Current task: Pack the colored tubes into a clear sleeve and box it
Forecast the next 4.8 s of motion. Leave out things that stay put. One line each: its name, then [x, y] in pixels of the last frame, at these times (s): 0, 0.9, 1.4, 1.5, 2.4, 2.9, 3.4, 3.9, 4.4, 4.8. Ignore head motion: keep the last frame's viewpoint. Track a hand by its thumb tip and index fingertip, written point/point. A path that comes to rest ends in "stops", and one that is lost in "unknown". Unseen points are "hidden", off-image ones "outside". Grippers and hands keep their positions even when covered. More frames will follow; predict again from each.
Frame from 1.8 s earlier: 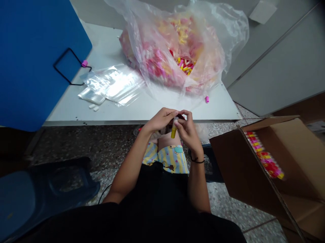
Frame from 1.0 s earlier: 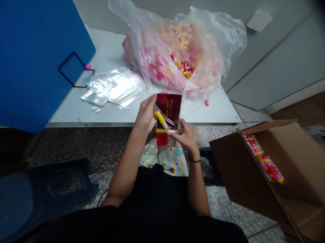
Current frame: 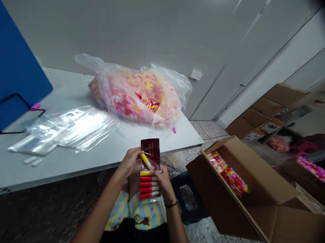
clear plastic sleeve with red and yellow tubes: [150, 181] [155, 180] [157, 182] [155, 185] [154, 183] [154, 183] [154, 183] [157, 184] [158, 186] [158, 188]
maroon printed card: [151, 153] [162, 149] [157, 153] [154, 156] [155, 155] [154, 155] [158, 156] [164, 157] [165, 158] [166, 160]
yellow-capped white tube: [147, 162] [158, 156] [159, 158] [156, 160] [156, 161] [157, 164] [159, 166] [162, 170] [163, 174] [163, 176]
left hand: [146, 151]/[146, 152] [159, 166]/[162, 154] [154, 151]/[154, 150] [150, 149]/[151, 151] [152, 152]/[151, 152] [152, 155]/[152, 152] [157, 157]/[156, 162] [161, 158]/[161, 163] [164, 162]/[165, 162] [165, 167]/[164, 165]

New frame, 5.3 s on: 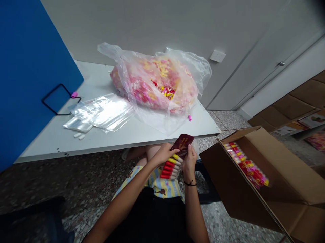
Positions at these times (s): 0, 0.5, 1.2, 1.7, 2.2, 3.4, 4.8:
clear plastic sleeve with red and yellow tubes: [173, 166] [172, 158] [168, 161] [164, 164] [162, 167] stops
maroon printed card: [182, 143] [180, 134] [182, 137] [179, 143] [177, 152] [173, 155] [169, 157]
yellow-capped white tube: [178, 159] [176, 148] [175, 151] [169, 157] hidden hidden hidden
yellow-capped white tube: hidden hidden hidden hidden [192, 155] [187, 154] [177, 157]
left hand: [180, 151]/[175, 155] [174, 140]/[172, 147] [175, 142]/[172, 147] [170, 138]/[166, 146] [172, 143]/[168, 152] [176, 150]/[174, 157] [176, 150]/[178, 155]
right hand: [189, 146]/[185, 147] [181, 150]/[181, 155] [179, 149]/[176, 149] [176, 150]/[174, 156] [196, 150]/[198, 147] [193, 148]/[195, 147] [181, 150]/[182, 145]

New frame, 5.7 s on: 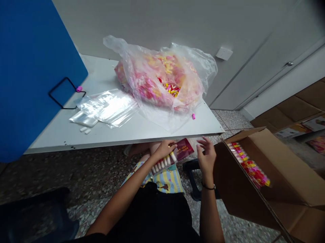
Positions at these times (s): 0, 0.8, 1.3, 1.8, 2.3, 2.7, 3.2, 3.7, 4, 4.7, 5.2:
clear plastic sleeve with red and yellow tubes: [165, 162] [174, 164] [168, 165] [167, 157] [170, 155] [180, 152] [182, 157] [180, 157] [179, 158] [175, 160] [174, 161]
maroon printed card: [183, 148] [192, 141] [217, 116] [195, 125] stops
yellow-capped white tube: hidden [179, 160] [173, 159] [171, 151] [177, 148] [183, 146] [185, 150] [184, 150] [184, 150] hidden hidden
yellow-capped white tube: [173, 157] [183, 156] [176, 155] [172, 146] [174, 155] [186, 141] [188, 145] [187, 145] [187, 146] hidden hidden
left hand: [177, 145]/[177, 147] [183, 146]/[181, 150] [174, 144]/[174, 151] [169, 136]/[169, 142] [170, 148]/[170, 153] [179, 158]/[178, 151] [177, 157]/[180, 159] [176, 155]/[176, 160] [173, 152]/[173, 160] [171, 159]/[167, 167] [174, 172]/[168, 166]
right hand: [196, 145]/[201, 137] [205, 133]/[202, 135] [228, 126]/[230, 130] [198, 136]/[206, 135] [182, 150]/[175, 153] [197, 138]/[190, 142] [199, 143]/[195, 146] [197, 144]/[193, 147] [197, 144]/[192, 147] [181, 162]/[178, 167] [177, 170]/[180, 162]

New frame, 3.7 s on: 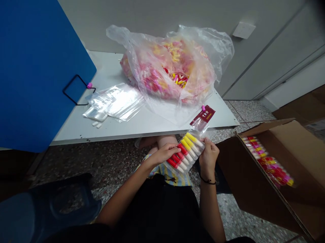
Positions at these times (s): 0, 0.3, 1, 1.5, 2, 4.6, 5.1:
clear plastic sleeve with red and yellow tubes: [186, 152] [186, 152] [181, 154] [181, 155] [305, 153] hidden hidden
left hand: [182, 149]/[183, 154] [180, 146]/[179, 154] [178, 153]/[173, 161] [180, 166]/[175, 159] [190, 152]/[186, 152] unknown
right hand: [206, 139]/[201, 141] [205, 139]/[201, 141] [188, 156]/[184, 161] [183, 164]/[187, 156] [301, 163]/[305, 154] unknown

